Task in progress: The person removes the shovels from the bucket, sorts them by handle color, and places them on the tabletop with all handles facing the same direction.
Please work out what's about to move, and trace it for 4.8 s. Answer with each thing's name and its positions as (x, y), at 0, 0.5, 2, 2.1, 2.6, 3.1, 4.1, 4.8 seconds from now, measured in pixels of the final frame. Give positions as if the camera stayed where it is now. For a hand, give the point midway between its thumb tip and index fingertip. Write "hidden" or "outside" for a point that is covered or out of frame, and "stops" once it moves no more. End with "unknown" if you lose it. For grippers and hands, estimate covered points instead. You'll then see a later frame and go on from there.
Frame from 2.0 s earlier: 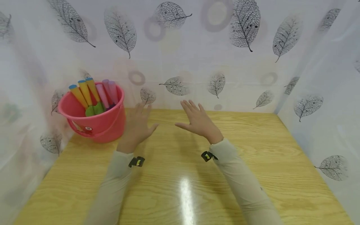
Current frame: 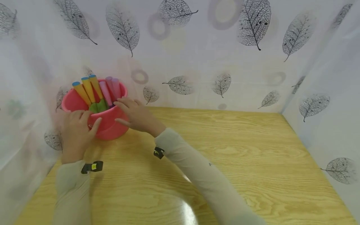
pink plastic bucket: (98, 112) (99, 117) (125, 121) (127, 122) (138, 122) (148, 121) (176, 124) (186, 126)
purple square shovel with pink handle: (109, 102) (109, 105) (131, 111) (133, 111) (142, 112) (150, 112) (176, 116) (185, 118)
left hand: (95, 116) (100, 121) (117, 127) (120, 128) (126, 127) (137, 128) (165, 131) (176, 134)
right hand: (114, 112) (113, 116) (140, 122) (143, 122) (157, 122) (167, 122) (195, 127) (206, 131)

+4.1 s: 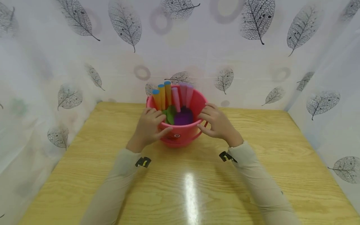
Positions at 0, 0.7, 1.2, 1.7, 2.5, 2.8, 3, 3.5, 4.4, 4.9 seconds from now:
pink plastic bucket: (178, 119) (188, 121) (191, 124) stops
purple square shovel with pink handle: (178, 111) (187, 113) (191, 116) stops
left hand: (167, 126) (178, 129) (181, 132) (181, 134) (176, 132) stops
right hand: (197, 122) (209, 126) (212, 130) (213, 132) (213, 133) (213, 133) (213, 133) (212, 134) (203, 117) (191, 110)

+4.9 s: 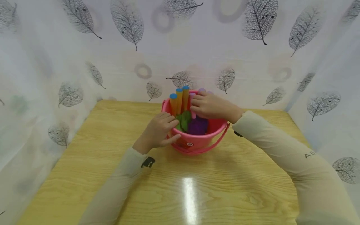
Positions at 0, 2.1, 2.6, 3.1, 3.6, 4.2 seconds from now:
purple square shovel with pink handle: (194, 117) (196, 117) (197, 118) (201, 113) (205, 107) (212, 101)
left hand: (178, 131) (175, 126) (175, 126) (175, 126) (175, 126) (172, 113)
right hand: (193, 110) (185, 107) (195, 116) (203, 106) (209, 98) (221, 94)

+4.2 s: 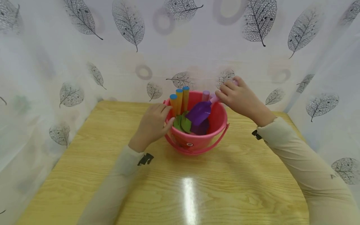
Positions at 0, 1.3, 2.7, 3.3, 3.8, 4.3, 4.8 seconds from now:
purple square shovel with pink handle: (212, 101) (244, 87) (257, 90) (256, 98) (257, 101) (257, 105) (257, 109)
left hand: (172, 113) (172, 113) (166, 107) unknown
right hand: (220, 95) (254, 93) (264, 99) (264, 105) (266, 107) (266, 111) (266, 114)

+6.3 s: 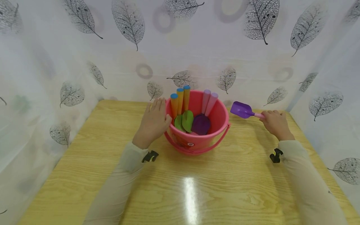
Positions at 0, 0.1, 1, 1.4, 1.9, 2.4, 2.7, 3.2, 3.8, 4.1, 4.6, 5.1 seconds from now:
purple square shovel with pink handle: (253, 114) (253, 114) (258, 116) (260, 117) (262, 119) (264, 119) (263, 119) (261, 122) (262, 123) (262, 125) stops
right hand: (261, 118) (262, 117) (268, 121) (270, 123) (273, 125) (274, 125) (274, 125) (271, 127) (273, 130) (273, 132) (267, 131) (266, 132)

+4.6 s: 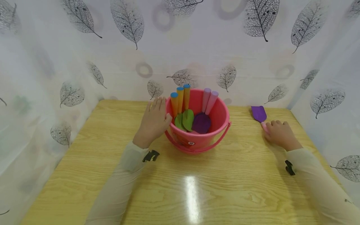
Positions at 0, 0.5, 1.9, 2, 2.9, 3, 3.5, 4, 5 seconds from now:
right hand: (268, 129) (267, 130) (263, 123) (262, 121) (246, 99) (244, 97) (223, 94) (208, 102) (207, 111)

